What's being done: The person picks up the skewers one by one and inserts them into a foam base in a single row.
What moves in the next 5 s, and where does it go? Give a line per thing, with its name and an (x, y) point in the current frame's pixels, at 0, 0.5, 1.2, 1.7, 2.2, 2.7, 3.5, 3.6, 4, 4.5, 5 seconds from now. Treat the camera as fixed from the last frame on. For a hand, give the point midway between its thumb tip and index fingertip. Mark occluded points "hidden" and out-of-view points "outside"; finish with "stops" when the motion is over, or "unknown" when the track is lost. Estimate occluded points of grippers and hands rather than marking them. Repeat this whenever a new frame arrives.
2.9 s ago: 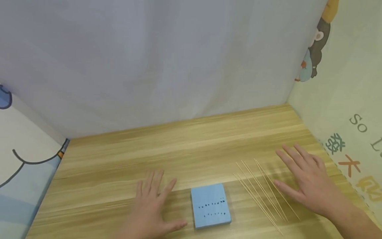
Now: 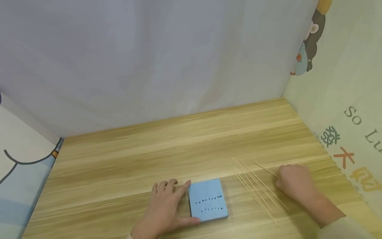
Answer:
thin bamboo skewer: (278, 177) (255, 170) (207, 203) stops
thin bamboo skewer: (265, 185) (265, 185) (265, 185) (265, 185) (265, 185) (265, 185) (261, 182) (262, 182) (266, 178) (267, 166) (243, 177)
right hand: (277, 178) (248, 169) (205, 198) (202, 201) (217, 194) (276, 174) (257, 179) (259, 180) (265, 181) (262, 166) (237, 176)

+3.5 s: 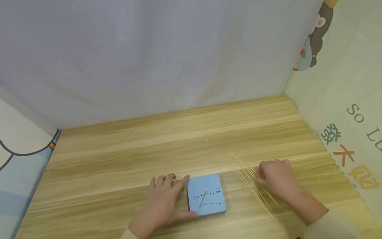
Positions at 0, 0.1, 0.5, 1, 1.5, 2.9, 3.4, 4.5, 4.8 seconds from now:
thin bamboo skewer: (260, 179) (261, 178) (264, 175) (266, 163) (243, 174) (208, 193) stops
right hand: (256, 175) (257, 176) (264, 177) (261, 162) (237, 173) (205, 193) (234, 188) (250, 174) (252, 176)

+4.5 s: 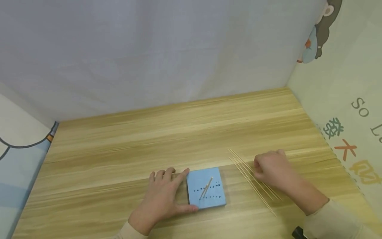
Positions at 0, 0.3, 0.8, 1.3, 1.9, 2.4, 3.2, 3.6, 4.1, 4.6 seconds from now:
thin bamboo skewer: (257, 176) (255, 173) (259, 167) (267, 151) (221, 182) (211, 183) (210, 187) stops
right hand: (251, 169) (252, 170) (258, 170) (260, 156) (220, 180) (209, 184) (215, 186) (252, 179) (248, 168) (251, 171)

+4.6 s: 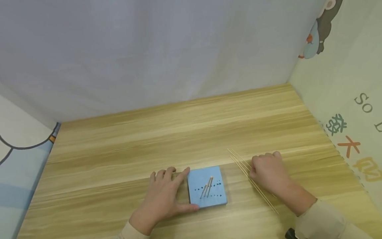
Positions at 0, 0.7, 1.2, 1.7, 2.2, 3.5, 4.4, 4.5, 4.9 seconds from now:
thin bamboo skewer: (252, 171) (262, 162) (258, 168) (220, 183) (216, 182) (216, 187) stops
right hand: (252, 169) (261, 161) (251, 168) (217, 182) (214, 181) (259, 178) (249, 167) (250, 166) (252, 167)

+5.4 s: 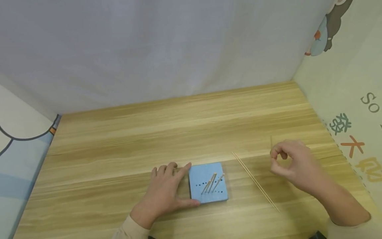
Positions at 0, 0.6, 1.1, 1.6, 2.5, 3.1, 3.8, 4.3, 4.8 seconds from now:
thin bamboo skewer: (272, 154) (246, 172) (225, 177) (222, 178) (220, 183) stops
thin bamboo skewer: (256, 181) (256, 181) (256, 181) (256, 181) (256, 181) (256, 181) (255, 175) (260, 172) (270, 159)
right hand: (266, 160) (241, 172) (221, 177) (219, 179) (230, 180) (259, 171) (252, 176) (259, 174) (265, 160)

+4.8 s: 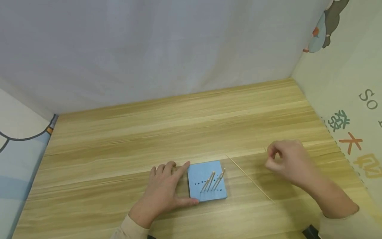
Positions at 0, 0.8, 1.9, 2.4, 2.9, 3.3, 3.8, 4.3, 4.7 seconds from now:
thin bamboo skewer: (269, 157) (245, 172) (227, 184) (221, 183) (226, 182) stops
thin bamboo skewer: (250, 179) (250, 179) (250, 179) (250, 179) (250, 179) (250, 179) (249, 178) (249, 174) (260, 165)
right hand: (264, 158) (235, 175) (221, 184) (215, 185) (246, 187) (263, 177) (244, 175) (250, 175) (255, 168)

